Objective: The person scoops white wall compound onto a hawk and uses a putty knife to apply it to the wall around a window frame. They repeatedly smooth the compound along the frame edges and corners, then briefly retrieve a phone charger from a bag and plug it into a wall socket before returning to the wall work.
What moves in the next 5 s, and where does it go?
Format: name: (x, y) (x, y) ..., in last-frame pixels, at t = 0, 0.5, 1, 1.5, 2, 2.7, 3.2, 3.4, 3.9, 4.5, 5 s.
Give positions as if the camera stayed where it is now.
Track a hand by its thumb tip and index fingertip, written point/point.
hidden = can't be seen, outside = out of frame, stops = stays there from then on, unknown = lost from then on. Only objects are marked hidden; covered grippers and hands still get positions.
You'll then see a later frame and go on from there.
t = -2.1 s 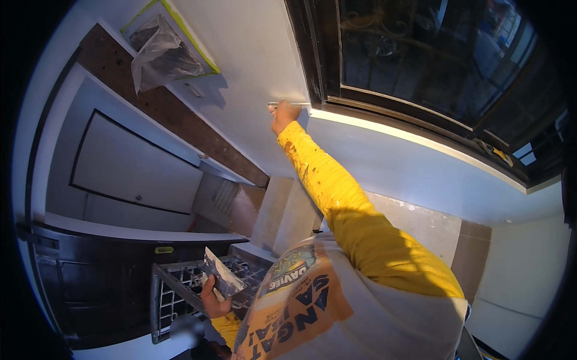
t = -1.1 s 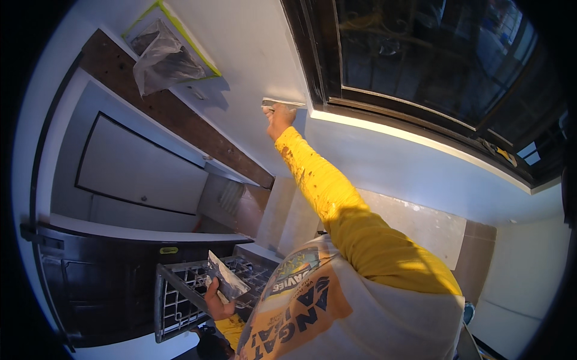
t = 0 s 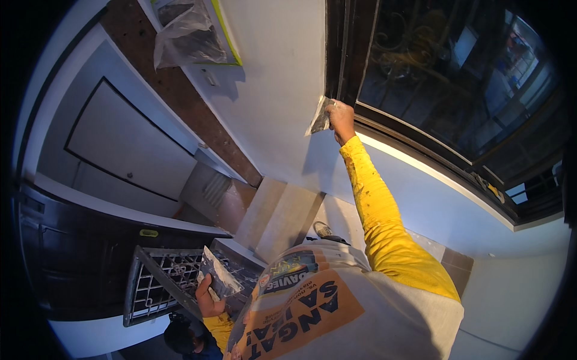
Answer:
metal putty blade: (321, 117) (244, 202) (291, 132) (301, 100) (262, 151) (263, 162) (298, 107) (301, 95) (299, 92) (300, 94) (324, 130)
metal blade loaded with compound: (219, 274) (225, 235) (202, 237) (199, 246) (199, 217) (189, 213) (198, 237) (198, 242) (201, 248) (204, 249) (208, 256)
left hand: (209, 276)/(212, 266) (212, 233)/(218, 222) (191, 237)/(194, 227) (188, 246)/(191, 237) (186, 220)/(188, 205) (179, 217)/(177, 199) (187, 238)/(186, 226) (189, 243)/(188, 231) (191, 248)/(192, 237) (194, 250)/(193, 237) (197, 256)/(198, 247)
right hand: (328, 108)/(324, 104) (270, 213)/(250, 210) (291, 144)/(290, 140) (291, 95)/(293, 96) (271, 156)/(268, 146) (287, 168)/(277, 162) (299, 105)/(298, 103) (297, 90)/(294, 90) (296, 87)/(293, 87) (294, 90)/(295, 91) (330, 123)/(329, 128)

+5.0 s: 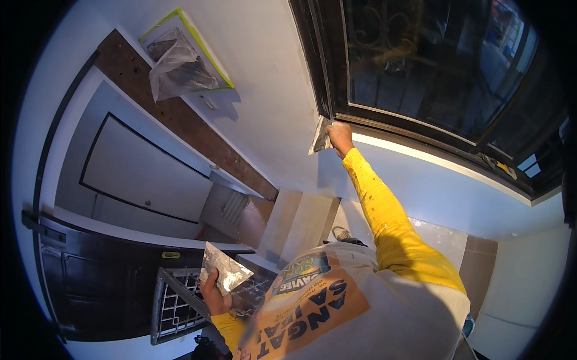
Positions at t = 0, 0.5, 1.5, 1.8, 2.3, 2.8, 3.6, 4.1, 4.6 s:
metal putty blade: (322, 136) (305, 147) (333, 239) (328, 234) (373, 195) (381, 200) (378, 161) (375, 151) (371, 148)
metal blade loaded with compound: (224, 268) (234, 265) (252, 263) (263, 261) (329, 205) (333, 199) (272, 215) (270, 216) (265, 221)
left hand: (213, 269)/(213, 261) (223, 266)/(224, 254) (240, 262)/(244, 251) (252, 258)/(258, 249) (322, 198)/(329, 191) (326, 189)/(333, 182) (265, 208)/(271, 203) (261, 210)/(268, 204) (257, 215)/(263, 210)
right hand: (327, 129)/(326, 133) (313, 143)/(305, 138) (338, 231)/(331, 225) (338, 226)/(331, 222) (385, 207)/(378, 201) (390, 213)/(380, 212) (382, 162)/(384, 159) (375, 147)/(377, 145) (365, 146)/(378, 149)

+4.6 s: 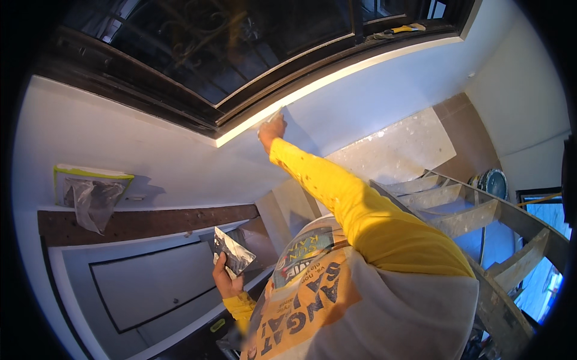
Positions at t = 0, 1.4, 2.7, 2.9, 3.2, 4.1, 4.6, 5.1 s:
metal putty blade: (271, 119) (286, 145) (420, 133) (451, 116) (497, 112) hidden hidden hidden
metal blade loaded with compound: (233, 253) (257, 176) (381, 68) (411, 61) (474, 60) hidden hidden hidden
left hand: (223, 254)/(225, 246) (248, 172)/(255, 161) (376, 56)/(386, 63) (406, 47)/(414, 55) (471, 48)/(475, 56) unknown
right hand: (264, 122)/(279, 114) (297, 167)/(274, 164) (435, 138)/(432, 132) (463, 123)/(459, 116) (506, 121)/(502, 113) unknown

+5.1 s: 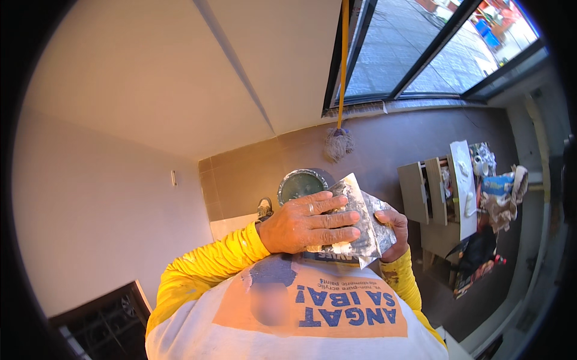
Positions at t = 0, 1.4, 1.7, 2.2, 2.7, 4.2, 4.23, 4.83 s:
metal putty blade: (381, 225) (432, 206) (429, 187) (438, 171) (451, 190) (460, 183) stops
metal blade loaded with compound: (352, 219) (408, 211) (445, 178) (458, 144) (464, 175) hidden hidden hidden
left hand: (329, 236)/(354, 233) (397, 225)/(411, 208) (443, 166)/(445, 162) (455, 128)/(461, 132) (463, 172)/(464, 177) (454, 209)/(452, 207) (456, 214)/(454, 211) (464, 247)/(456, 244)
right hand: (378, 215)/(357, 200) (465, 215)/(458, 196) (468, 221)/(477, 212) (471, 190)/(474, 178) (476, 195)/(468, 187) (461, 279)/(461, 280) (462, 277)/(462, 278) (461, 272)/(456, 272)

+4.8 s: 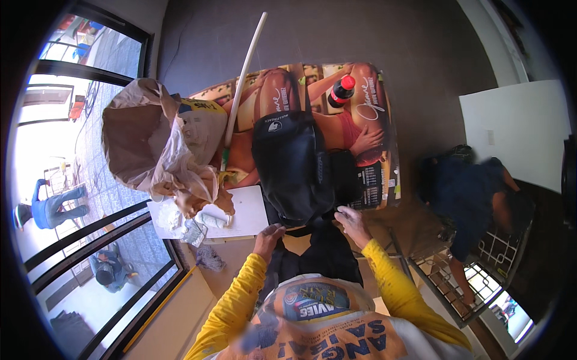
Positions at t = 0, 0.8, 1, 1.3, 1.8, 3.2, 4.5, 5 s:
black backpack: (291, 166) (291, 166) (291, 166) (294, 167) (286, 165) (288, 142) (289, 122) (285, 131)
left hand: (283, 227)/(282, 226) (283, 252)/(282, 245) (280, 257)/(277, 250) (307, 220)/(300, 208) (285, 206)/(280, 202) (289, 199)/(286, 189) (283, 150)/(278, 143) (275, 168)/(270, 160)
right hand: (337, 214)/(338, 213) (348, 220)/(349, 215) (349, 221)/(351, 216) (335, 208)/(338, 202) (313, 215)/(319, 207) (301, 194)/(300, 188) (294, 166)/(296, 164) (317, 210)/(321, 190)

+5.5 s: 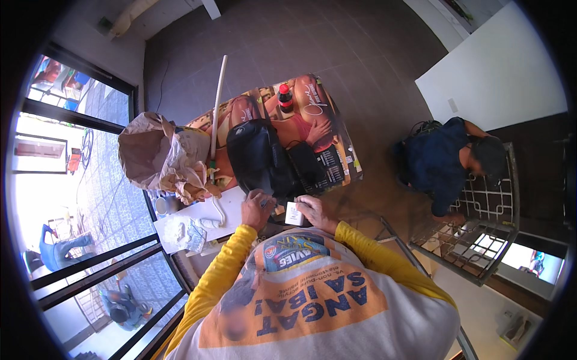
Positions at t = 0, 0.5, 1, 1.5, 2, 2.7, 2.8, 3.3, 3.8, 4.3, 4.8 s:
black backpack: (260, 160) (262, 167) (262, 167) (262, 167) (260, 165) (251, 151) (249, 148) (256, 156) stops
white phone charger: (294, 213) (261, 230) (247, 244) (247, 240) (258, 221) (271, 197) (267, 191) (276, 199) (267, 195) (246, 179) (215, 173)
black charging cable: hidden hidden hidden hidden (291, 138) (301, 139) (305, 141) (322, 142) (324, 144) (323, 141) (291, 139)
left hand: (274, 202)/(269, 196) (259, 217)/(263, 218) (241, 233)/(247, 233) (243, 230)/(249, 230) (293, 217)/(295, 196) (273, 201)/(266, 184) (271, 195)/(262, 178) (285, 205)/(278, 186) (271, 198)/(269, 180) (228, 172)/(244, 167) (194, 155)/(215, 150)
right hand: (296, 204)/(294, 202) (300, 143)/(298, 144) (288, 145)/(288, 145) (293, 141)/(292, 141) (287, 148)/(287, 147) (306, 135)/(309, 132) (309, 136)/(313, 133) (330, 164)/(327, 162) (330, 168)/(328, 164) (327, 144)/(329, 140) (291, 146)/(286, 136)

